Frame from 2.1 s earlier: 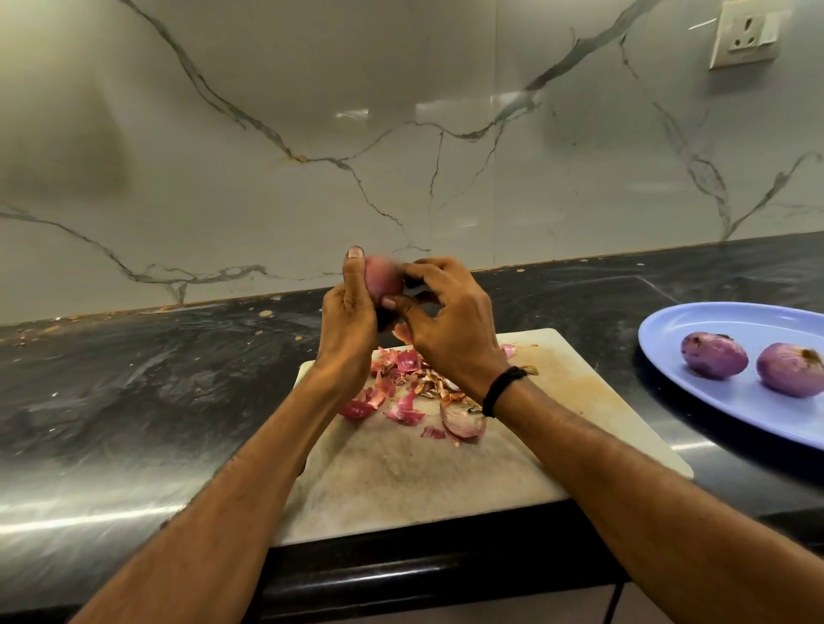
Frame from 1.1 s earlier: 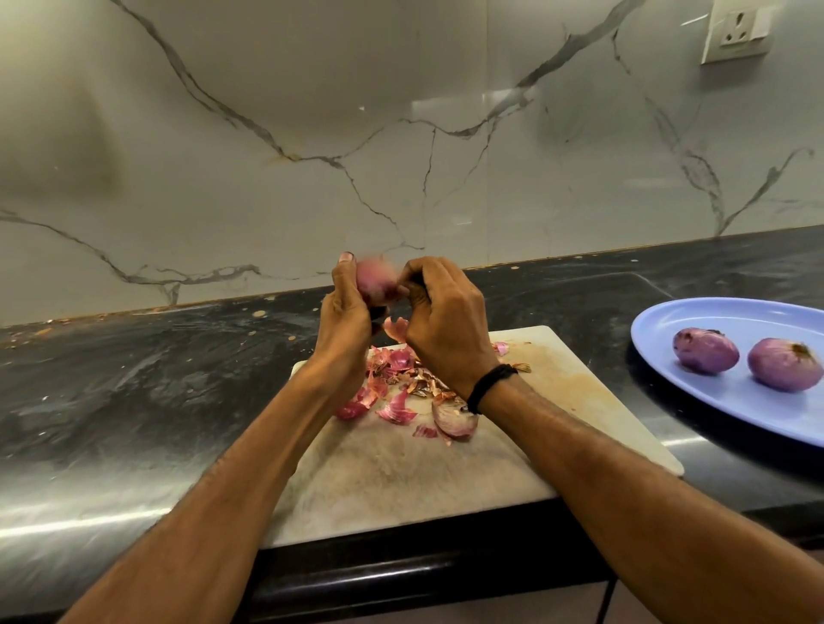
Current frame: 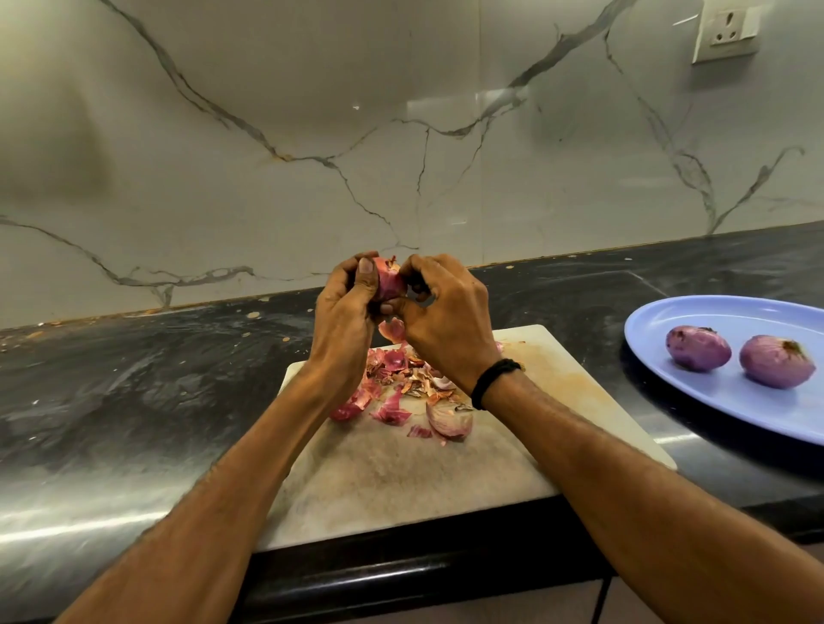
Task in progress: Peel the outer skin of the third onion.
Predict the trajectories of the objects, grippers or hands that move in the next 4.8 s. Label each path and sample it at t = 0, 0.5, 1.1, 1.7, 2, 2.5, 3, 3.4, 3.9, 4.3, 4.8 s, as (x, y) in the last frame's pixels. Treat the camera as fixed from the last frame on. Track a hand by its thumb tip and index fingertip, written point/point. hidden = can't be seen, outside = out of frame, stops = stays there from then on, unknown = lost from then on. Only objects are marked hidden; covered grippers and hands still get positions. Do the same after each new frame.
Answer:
left hand: (365, 264)/(380, 259) (358, 267)/(361, 253) (363, 272)/(362, 252) (406, 291)/(384, 252) (384, 283)/(376, 252) (387, 291)/(384, 249) (374, 274)/(378, 255) (367, 270)/(370, 259) (359, 271)/(364, 267) (353, 272)/(364, 268) (387, 280)/(370, 258)
right hand: (392, 298)/(403, 278) (393, 299)/(404, 278) (428, 294)/(428, 275) (428, 277)/(423, 275) (437, 273)/(431, 269) (410, 274)/(406, 266) (395, 282)/(396, 265) (391, 291)/(388, 270) (390, 294)/(384, 277) (389, 294)/(383, 280) (408, 277)/(398, 266)

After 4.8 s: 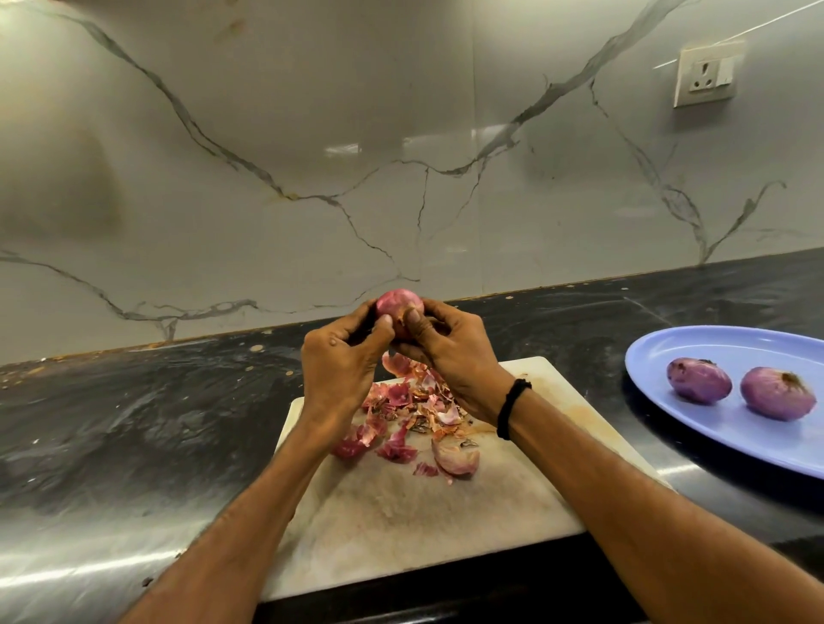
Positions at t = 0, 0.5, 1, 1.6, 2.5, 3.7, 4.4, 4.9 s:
small red onion: (399, 313) (393, 318) (394, 319) (395, 313) (394, 311) (400, 318) (409, 311) (409, 327)
left hand: (392, 317)/(375, 296) (378, 321)/(365, 301) (392, 318)/(386, 299) (383, 319)/(381, 293) (375, 319)/(378, 298) (378, 318)/(379, 317) (361, 324)/(369, 329) (393, 332)/(392, 316)
right hand: (412, 314)/(402, 303) (404, 318)/(397, 305) (407, 319)/(401, 300) (405, 321)/(403, 295) (406, 321)/(406, 295) (395, 340)/(403, 297) (415, 322)/(416, 294) (403, 331)/(417, 308)

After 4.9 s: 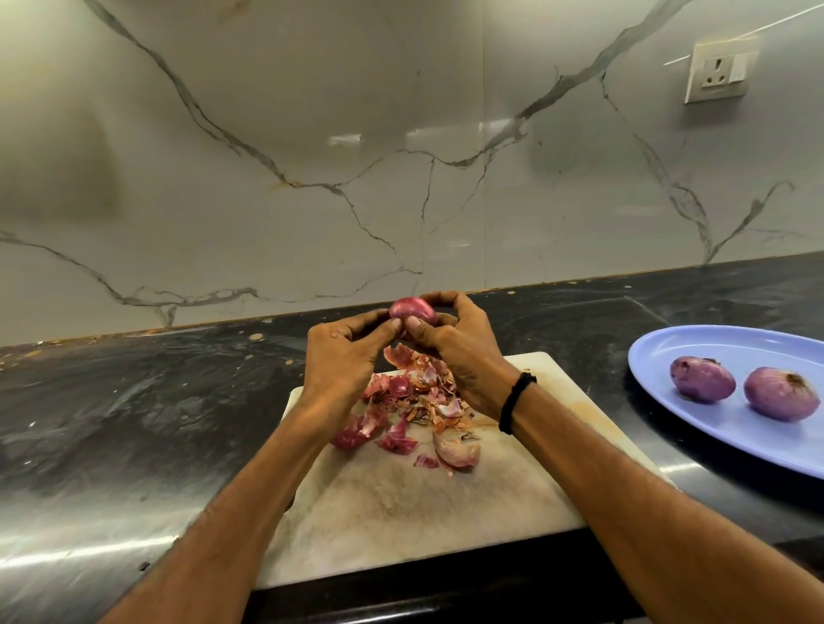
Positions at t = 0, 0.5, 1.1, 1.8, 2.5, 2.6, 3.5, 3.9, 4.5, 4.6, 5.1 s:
small red onion: (412, 318) (408, 317) (406, 307) (408, 314) (408, 311) (404, 312) (388, 316) (388, 318) (390, 316) (391, 315) (398, 314)
left hand: (396, 322)/(395, 306) (393, 322)/(386, 307) (385, 317)/(383, 305) (385, 312)/(386, 310) (385, 338)/(371, 282) (392, 326)/(374, 283) (388, 315)/(374, 293) (388, 319)/(368, 292) (380, 311)/(378, 302) stops
right hand: (406, 322)/(421, 299) (399, 331)/(418, 300) (401, 322)/(419, 296) (402, 331)/(416, 297) (410, 315)/(415, 297) (411, 313)/(412, 298) (417, 316)/(412, 304) (414, 317)/(412, 308) (414, 319)/(415, 312) (418, 316)/(419, 305) (426, 302)/(423, 298)

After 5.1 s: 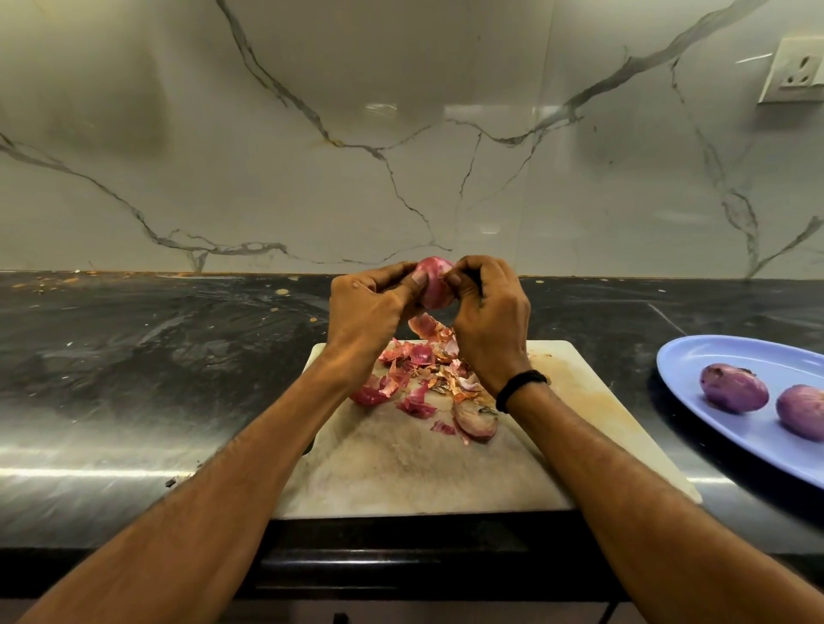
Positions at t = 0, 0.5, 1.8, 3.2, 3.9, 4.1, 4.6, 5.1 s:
small red onion: (433, 282) (430, 292) (429, 289) (437, 291) (416, 282) stops
left hand: (421, 277)/(414, 263) (424, 285)/(428, 265) (422, 291)/(431, 261) (422, 281)/(439, 278) (389, 278)/(412, 268) (391, 273)/(414, 266) (392, 269)/(413, 269) (401, 267)/(414, 264)
right hand: (463, 274)/(460, 269) (465, 279)/(456, 281) (459, 280)/(455, 284) (471, 275)/(466, 272) (421, 305)/(431, 268) (423, 301)/(431, 273) (432, 296)/(436, 284) (448, 285)/(443, 278)

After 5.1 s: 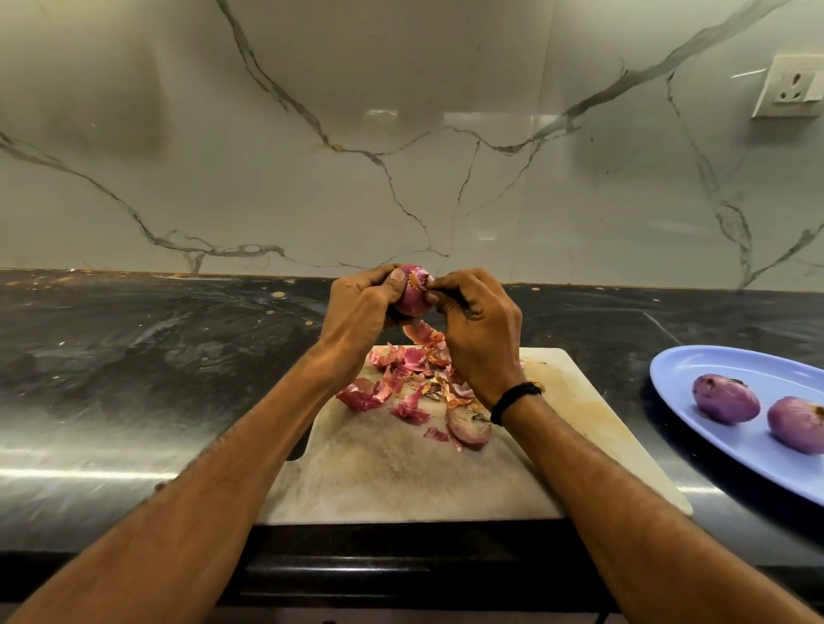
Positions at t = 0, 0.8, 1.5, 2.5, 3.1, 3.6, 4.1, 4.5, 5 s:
left hand: (397, 273)/(410, 270) (382, 289)/(407, 283) (378, 266)/(401, 292) (384, 248)/(410, 297) (388, 250)/(416, 299) (384, 249)/(410, 296) (387, 251)/(413, 291) (395, 253)/(418, 300) (380, 247)/(406, 291)
right hand: (443, 291)/(438, 285) (463, 292)/(455, 285) (421, 327)/(416, 271) (429, 310)/(438, 297) (421, 312)/(424, 287) (421, 310)/(423, 281) (433, 289)/(432, 273) (440, 289)/(436, 289) (439, 310)/(429, 302)

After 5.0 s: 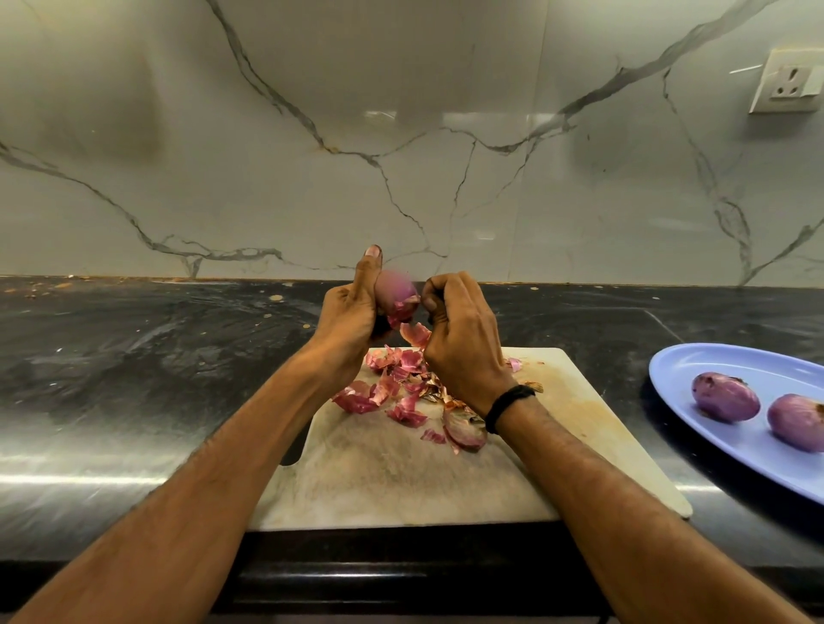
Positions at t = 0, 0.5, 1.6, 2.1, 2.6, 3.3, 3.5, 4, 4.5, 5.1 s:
left hand: (375, 249)/(402, 293) (373, 254)/(405, 301) (369, 249)/(401, 292) (385, 252)/(414, 308) (382, 252)/(415, 303) (384, 253)/(411, 312) (377, 257)/(408, 309) (381, 256)/(403, 318) (381, 255)/(405, 313) (375, 251)/(397, 309)
right hand: (434, 311)/(425, 304) (417, 306)/(419, 275) (415, 315)/(419, 275) (405, 312)/(414, 283) (414, 311)/(416, 281) (417, 308)/(413, 281) (417, 310)/(415, 296) (418, 308)/(416, 287) (416, 311)/(412, 282) (421, 302)/(418, 294)

